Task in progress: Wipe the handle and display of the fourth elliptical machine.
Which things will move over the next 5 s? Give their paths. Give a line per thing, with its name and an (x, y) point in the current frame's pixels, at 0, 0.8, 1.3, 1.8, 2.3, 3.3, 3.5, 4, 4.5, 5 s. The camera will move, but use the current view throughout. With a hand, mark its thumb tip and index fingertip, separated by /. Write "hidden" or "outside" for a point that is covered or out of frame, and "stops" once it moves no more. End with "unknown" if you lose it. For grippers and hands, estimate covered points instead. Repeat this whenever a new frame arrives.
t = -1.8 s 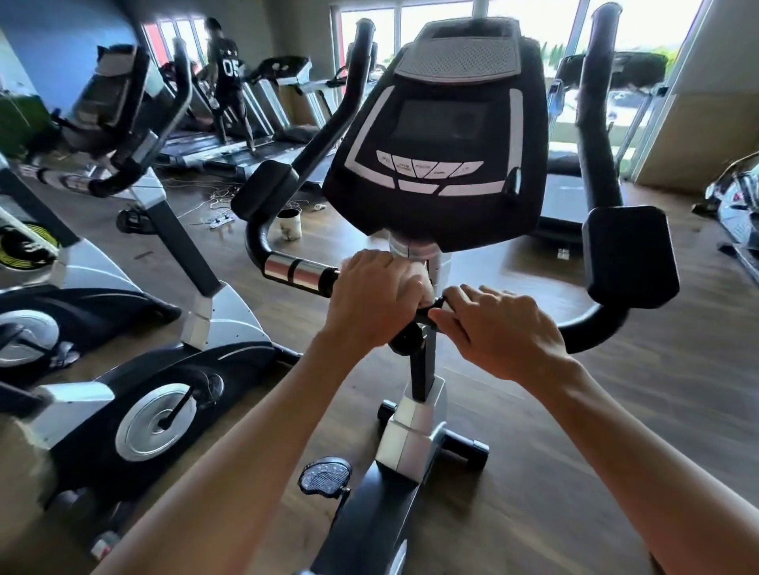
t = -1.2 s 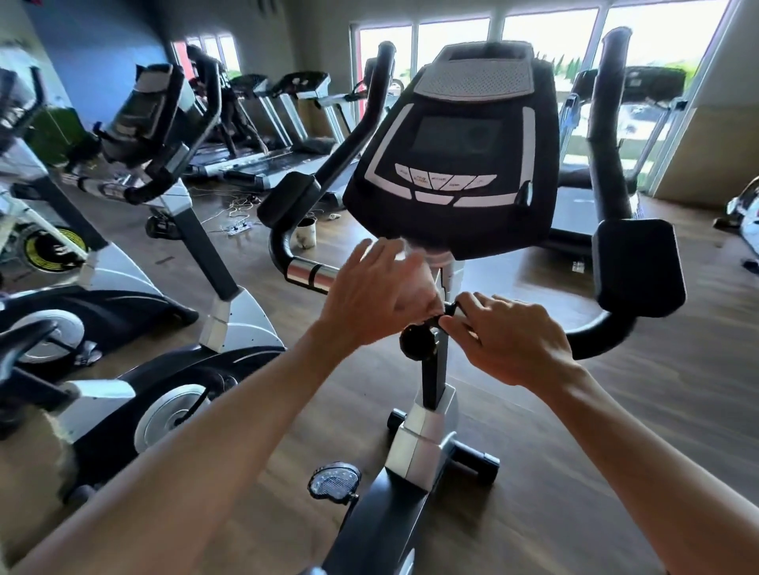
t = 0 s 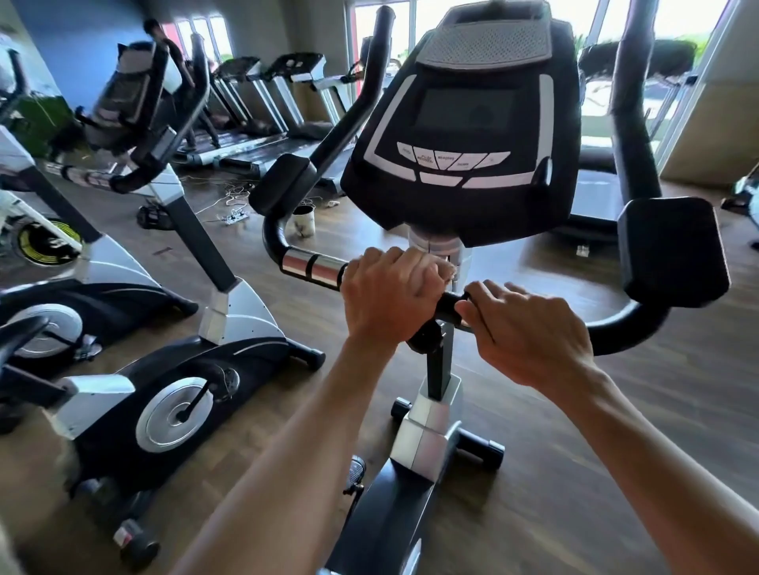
pale pink cleaning cloth: (427, 272) (531, 300) (575, 311) (603, 308) (556, 311) outside outside outside outside outside
left hand: (422, 266)/(412, 278) (514, 289)/(492, 307) (594, 309)/(554, 326) (648, 316)/(583, 322) (572, 300)/(526, 308) outside outside outside outside outside
right hand: (464, 299)/(479, 303) (636, 257)/(650, 210) (652, 263)/(650, 207) (657, 263)/(651, 210) (660, 300)/(658, 238) outside outside unknown

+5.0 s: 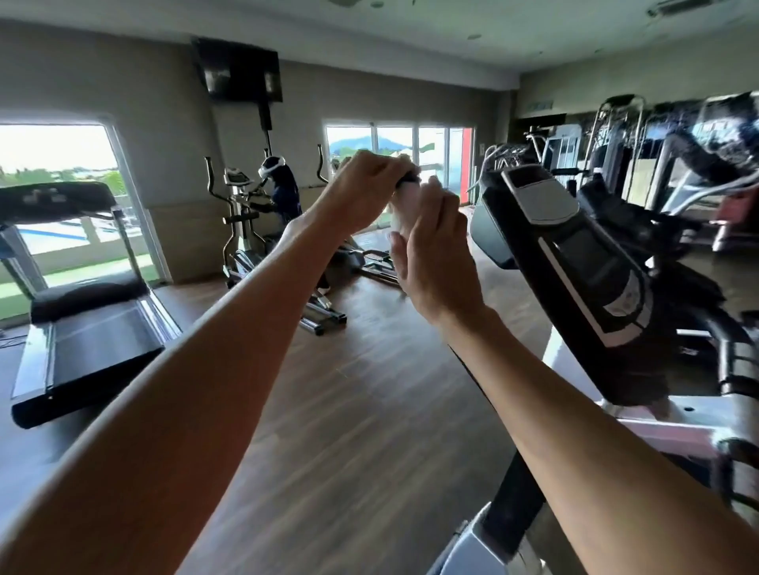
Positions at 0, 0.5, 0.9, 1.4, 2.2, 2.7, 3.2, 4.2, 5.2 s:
pale pink cleaning cloth: (410, 206) (413, 226) (414, 251) (410, 255) (405, 225) (406, 222) (407, 218) (437, 302) (516, 421)
left hand: (409, 157)/(409, 190) (409, 153)/(406, 192) (405, 157)/(400, 199) (399, 155)/(419, 181) (377, 150)/(411, 165) (391, 153)/(424, 185) (391, 158)/(401, 189) (390, 246)/(417, 228) (454, 368)/(434, 334)
right hand: (398, 232)/(439, 186) (400, 245)/(442, 207) (409, 277)/(446, 234) (414, 276)/(445, 229) (399, 248)/(436, 194) (403, 236)/(421, 190) (413, 231)/(397, 194) (451, 318)/(411, 283) (549, 457)/(487, 416)

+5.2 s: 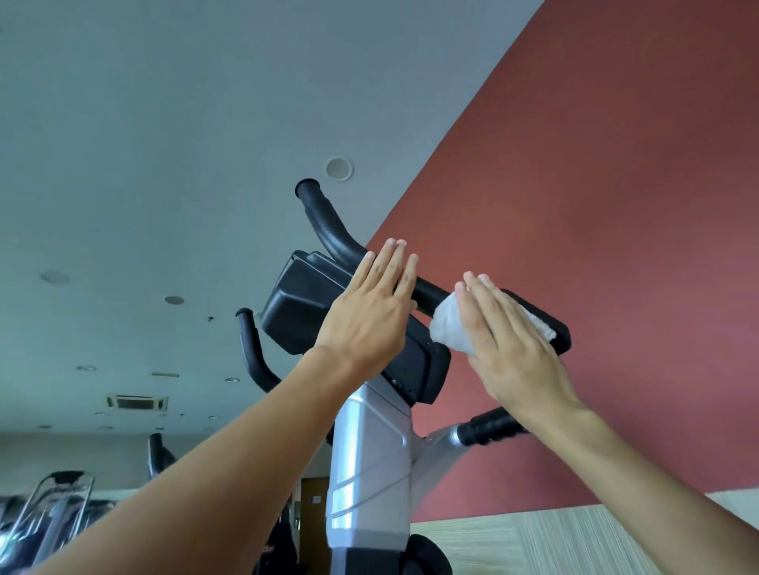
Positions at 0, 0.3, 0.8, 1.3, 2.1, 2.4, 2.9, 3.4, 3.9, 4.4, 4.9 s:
pale pink cleaning cloth: (460, 322) (478, 338) (520, 364) (481, 341) (400, 245) (411, 251) (429, 260) (431, 276) (506, 294) (524, 291) (528, 299)
left hand: (410, 289)/(408, 241) (417, 293)/(432, 254) (413, 298)/(433, 268) (424, 297)/(432, 264) (365, 246)/(354, 247) (360, 237)/(353, 245) (354, 242)/(339, 258) (365, 251)/(346, 269) (414, 302)/(405, 322) (422, 299)/(406, 324) (415, 303)/(406, 325)
right hand: (489, 331)/(471, 281) (507, 343)/(490, 291) (553, 380)/(536, 322) (518, 352)/(485, 299) (385, 234)/(370, 245) unknown

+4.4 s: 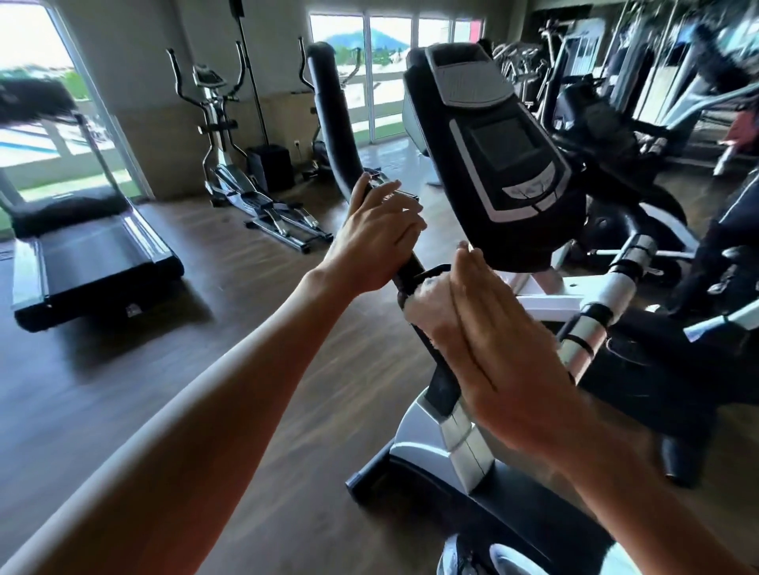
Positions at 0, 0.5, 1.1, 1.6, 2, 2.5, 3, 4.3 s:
pale pink cleaning cloth: (434, 306) (437, 316) (432, 310) (528, 343) (529, 371) (596, 313) (576, 325) (548, 273)
left hand: (415, 222)/(421, 232) (414, 222)/(418, 234) (411, 216)/(412, 231) (477, 260)/(447, 271) (475, 261)/(441, 267) (499, 265)/(443, 247) (528, 281)/(483, 234) (560, 204)/(557, 162)
right hand: (436, 318)/(456, 253) (427, 312)/(448, 243) (419, 325)/(444, 266) (533, 341)/(532, 302) (524, 394)/(515, 313) (603, 328)/(585, 291) (583, 320)/(559, 302) (552, 281)/(556, 278)

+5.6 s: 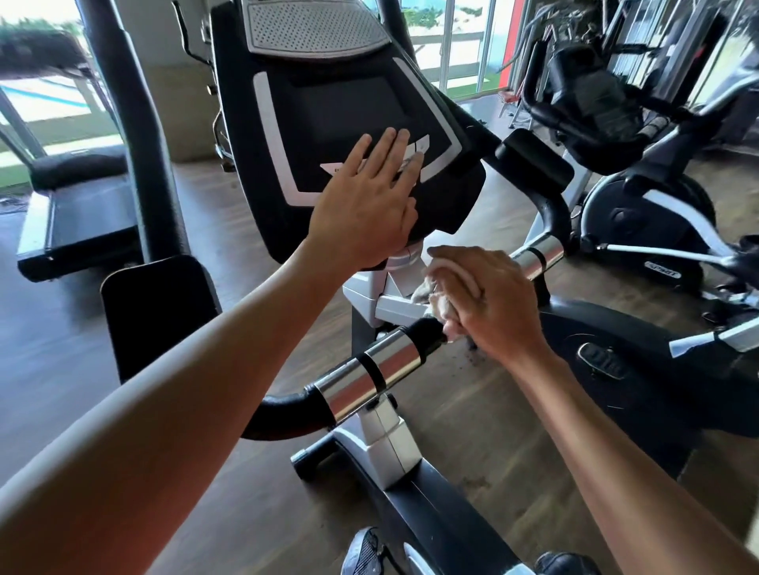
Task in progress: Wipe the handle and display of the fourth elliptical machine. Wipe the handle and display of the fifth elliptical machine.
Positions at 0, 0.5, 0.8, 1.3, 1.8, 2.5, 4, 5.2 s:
pale pink cleaning cloth: (451, 290) (432, 312) (398, 292) outside outside (135, 151) (477, 131) outside
left hand: (411, 194)/(413, 144) (409, 208)/(413, 156) (328, 194)/(329, 143) outside outside (122, 165)/(130, 168) (499, 142)/(503, 149) outside
right hand: (439, 265)/(429, 260) (410, 307)/(416, 288) (369, 271)/(370, 257) outside outside (118, 136)/(138, 142) (486, 117)/(491, 125) outside

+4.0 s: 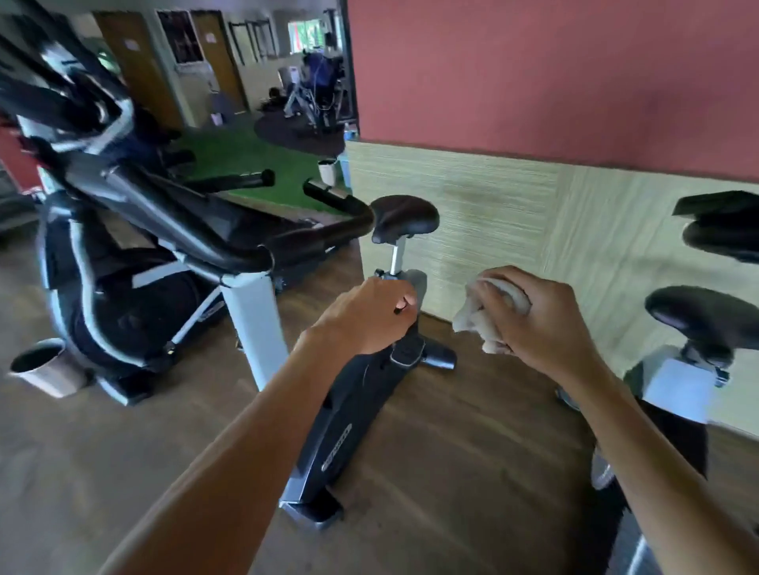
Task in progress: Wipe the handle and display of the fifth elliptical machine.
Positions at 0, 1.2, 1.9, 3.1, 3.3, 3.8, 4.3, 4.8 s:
pale pink cleaning cloth: (489, 311) (660, 155) outside outside outside outside outside outside
left hand: (410, 307)/(416, 308) (653, 156)/(655, 161) outside outside outside outside outside unknown
right hand: (484, 279)/(475, 284) (667, 140)/(667, 142) outside outside outside unknown

